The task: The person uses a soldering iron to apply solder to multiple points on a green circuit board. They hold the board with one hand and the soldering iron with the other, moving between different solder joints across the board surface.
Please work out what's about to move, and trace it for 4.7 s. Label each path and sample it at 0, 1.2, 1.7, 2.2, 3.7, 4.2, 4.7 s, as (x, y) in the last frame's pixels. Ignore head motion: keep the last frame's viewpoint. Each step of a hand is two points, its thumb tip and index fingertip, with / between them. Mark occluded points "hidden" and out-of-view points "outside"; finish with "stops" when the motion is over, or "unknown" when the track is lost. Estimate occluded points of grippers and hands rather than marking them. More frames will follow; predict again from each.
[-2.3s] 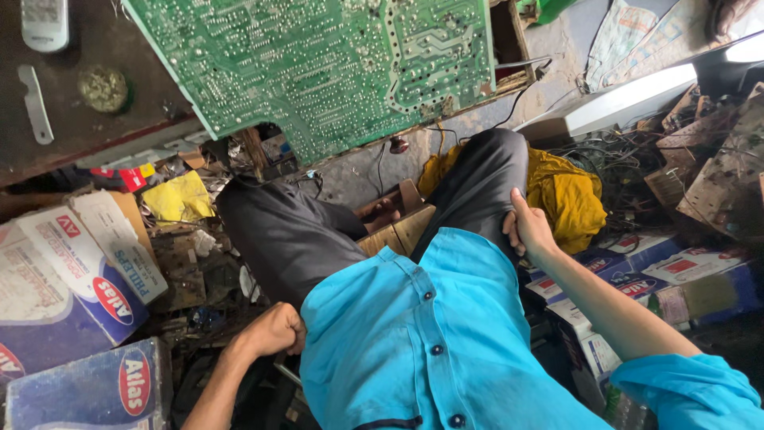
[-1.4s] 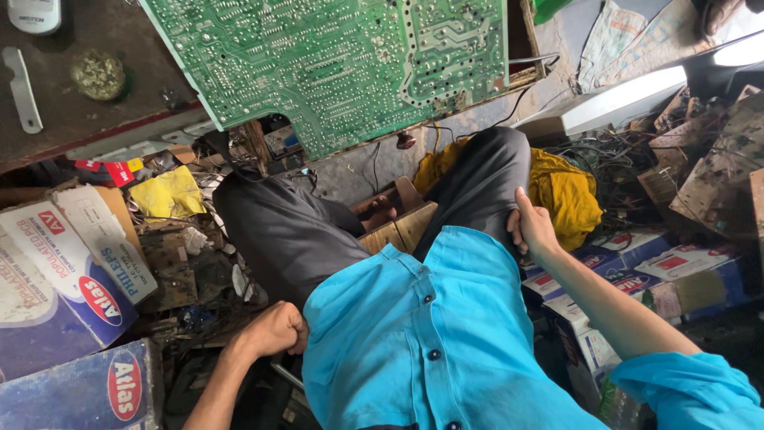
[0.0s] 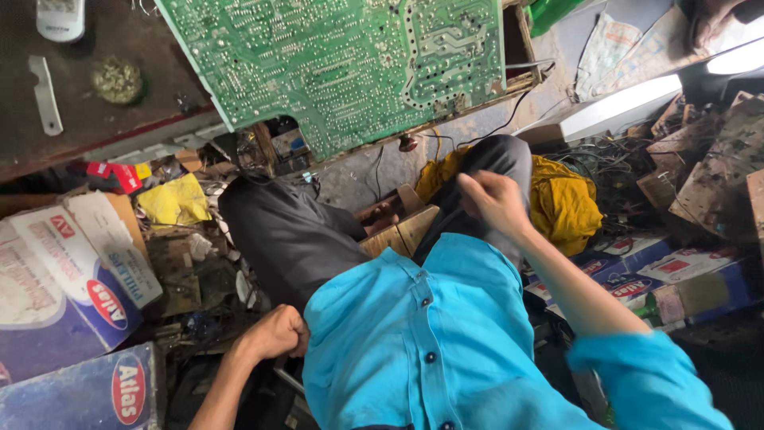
yellow-handled soldering iron: hidden (403, 168) (535, 173) (318, 165) (544, 127) (549, 110) (559, 111)
coil of silver solder wire: hidden hidden hidden hidden (437, 183) (440, 144) (460, 164)
right hand: (449, 165)/(455, 188) (388, 144)/(382, 158) (527, 221)/(507, 225) (352, 211)/(361, 193) (479, 164)/(514, 140) (485, 156)/(522, 122) (501, 140)/(534, 117)

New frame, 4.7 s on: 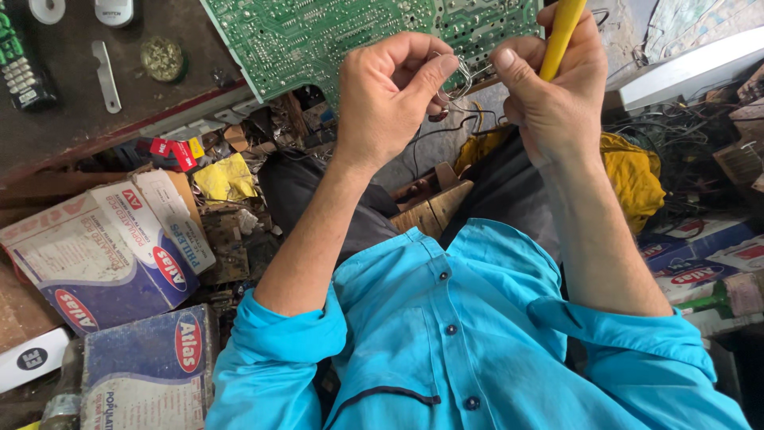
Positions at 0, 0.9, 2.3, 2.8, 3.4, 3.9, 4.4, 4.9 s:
yellow-handled soldering iron: (569, 10) (557, 14) (553, 13) (564, 15) (562, 18) (560, 16) (561, 26) (564, 29)
coil of silver solder wire: (456, 76) (457, 66) (467, 67) (467, 65) (476, 77) (450, 62) (469, 88) (456, 88)
left hand: (453, 57)/(454, 60) (447, 50)/(443, 49) (458, 62)/(456, 56) (458, 72)/(455, 61) (467, 89)/(465, 81) (437, 68)/(436, 61) (463, 97)/(463, 86) (444, 84)/(440, 76)
right hand: (504, 51)/(543, 24) (484, 83)/(527, 46) (484, 78)/(525, 36) (485, 75)/(533, 41) (487, 76)/(526, 48) (489, 80)/(527, 49) (486, 88)/(522, 60) (506, 98)/(529, 62)

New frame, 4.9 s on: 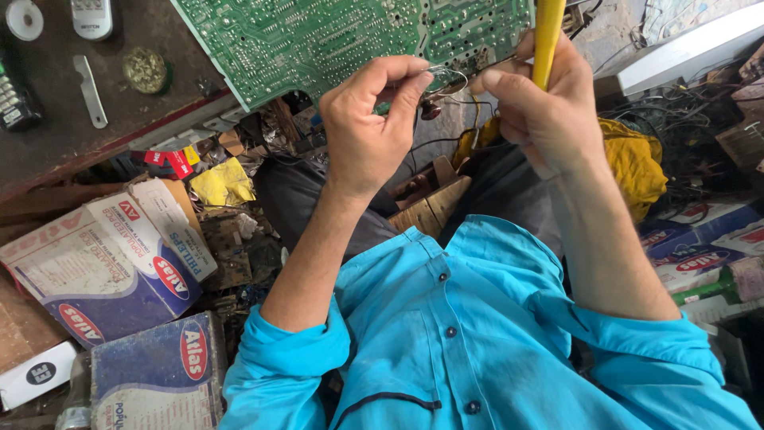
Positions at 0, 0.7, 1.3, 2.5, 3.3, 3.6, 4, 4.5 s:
yellow-handled soldering iron: (550, 10) (548, 18) outside outside outside outside outside outside
coil of silver solder wire: (442, 78) (467, 111) (479, 93) hidden outside outside outside outside
left hand: (428, 74)/(424, 66) (491, 100)/(484, 88) (502, 99)/(469, 99) (523, 325)/(550, 352) outside outside outside outside
right hand: (494, 84)/(516, 46) (489, 109)/(514, 77) (513, 94)/(544, 57) (656, 51)/(655, 58) (710, 13)/outside (689, 3)/outside outside outside

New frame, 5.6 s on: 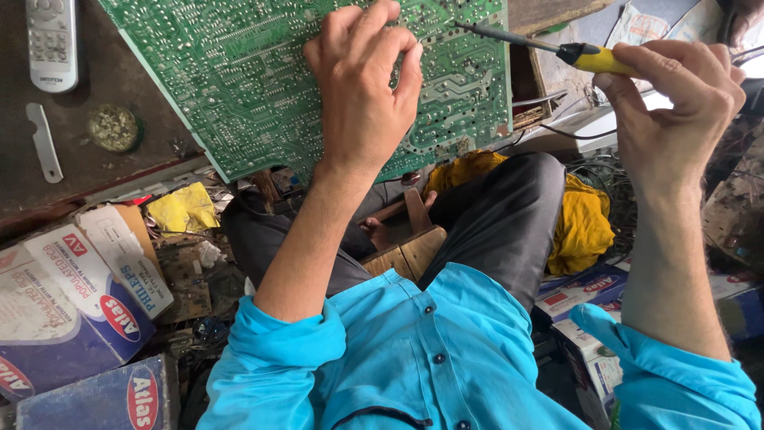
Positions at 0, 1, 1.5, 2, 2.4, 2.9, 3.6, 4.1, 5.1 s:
yellow-handled soldering iron: (592, 59) (588, 62) (587, 65) (588, 67) (583, 69) (582, 76) (577, 75) (660, 130) (606, 150)
coil of silver solder wire: (419, 44) (419, 49) (418, 46) (419, 49) (416, 47) (415, 49) (415, 50) (408, 70) (372, 73)
left hand: (420, 48)/(411, 49) (419, 53)/(409, 56) (420, 53)/(407, 54) (417, 54)/(407, 55) (417, 55)/(404, 56) (415, 52)/(404, 54) (413, 55)/(403, 55) (402, 78)/(393, 77) (367, 77)/(357, 80)
right hand: (613, 94)/(619, 60) (608, 97)/(617, 63) (606, 99)/(618, 68) (602, 94)/(614, 72) (597, 93)/(607, 68) (592, 97)/(605, 76) (586, 95)/(599, 76) (655, 139)/(680, 130) (605, 163)/(633, 147)

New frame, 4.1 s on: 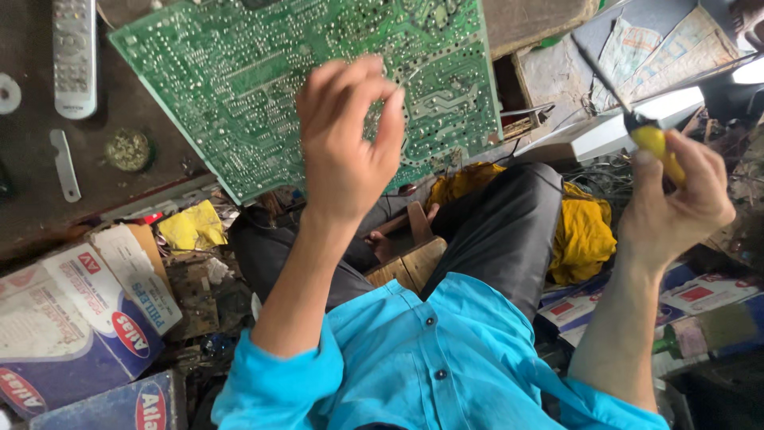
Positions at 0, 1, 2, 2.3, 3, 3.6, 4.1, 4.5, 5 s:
yellow-handled soldering iron: (647, 136) (597, 157) (545, 118) (538, 117) (539, 119) (574, 120) (548, 131) (544, 130) (588, 121)
coil of silver solder wire: (400, 88) (366, 93) (403, 54) (405, 58) (405, 58) (402, 60) (404, 74) stops
left hand: (395, 96)/(386, 95) (362, 96)/(352, 99) (403, 59)/(388, 61) (405, 62)/(391, 64) (408, 63)/(393, 64) (405, 65)/(390, 64) (406, 77)/(391, 79) stops
right hand: (643, 146)/(666, 136) (597, 170)/(622, 154) (552, 141)/(570, 119) (546, 137)/(563, 117) (546, 141)/(561, 121) (577, 139)/(600, 120) (557, 152)/(571, 133) (554, 150)/(565, 131) (586, 140)/(607, 121)

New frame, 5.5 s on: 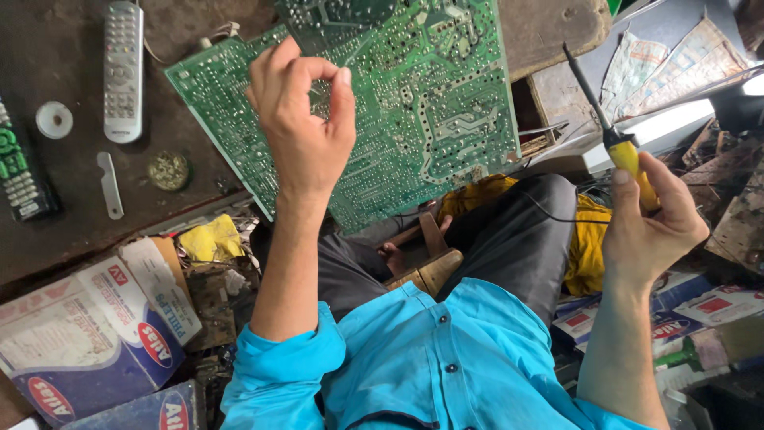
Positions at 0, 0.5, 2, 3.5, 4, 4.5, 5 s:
yellow-handled soldering iron: (622, 152) (597, 151) (553, 112) (536, 105) (546, 102) (536, 106) (537, 104)
coil of silver solder wire: (344, 69) (378, 57) (390, 54) (399, 57) stops
left hand: (346, 76)/(331, 74) (379, 61)/(369, 64) (388, 58)/(375, 62) (398, 59)/(382, 65) stops
right hand: (624, 172)/(640, 158) (598, 175)/(615, 160) (565, 133)/(581, 111) (548, 127)/(561, 104) (554, 126)/(570, 104) (547, 128)/(562, 105) (551, 124)/(563, 103)

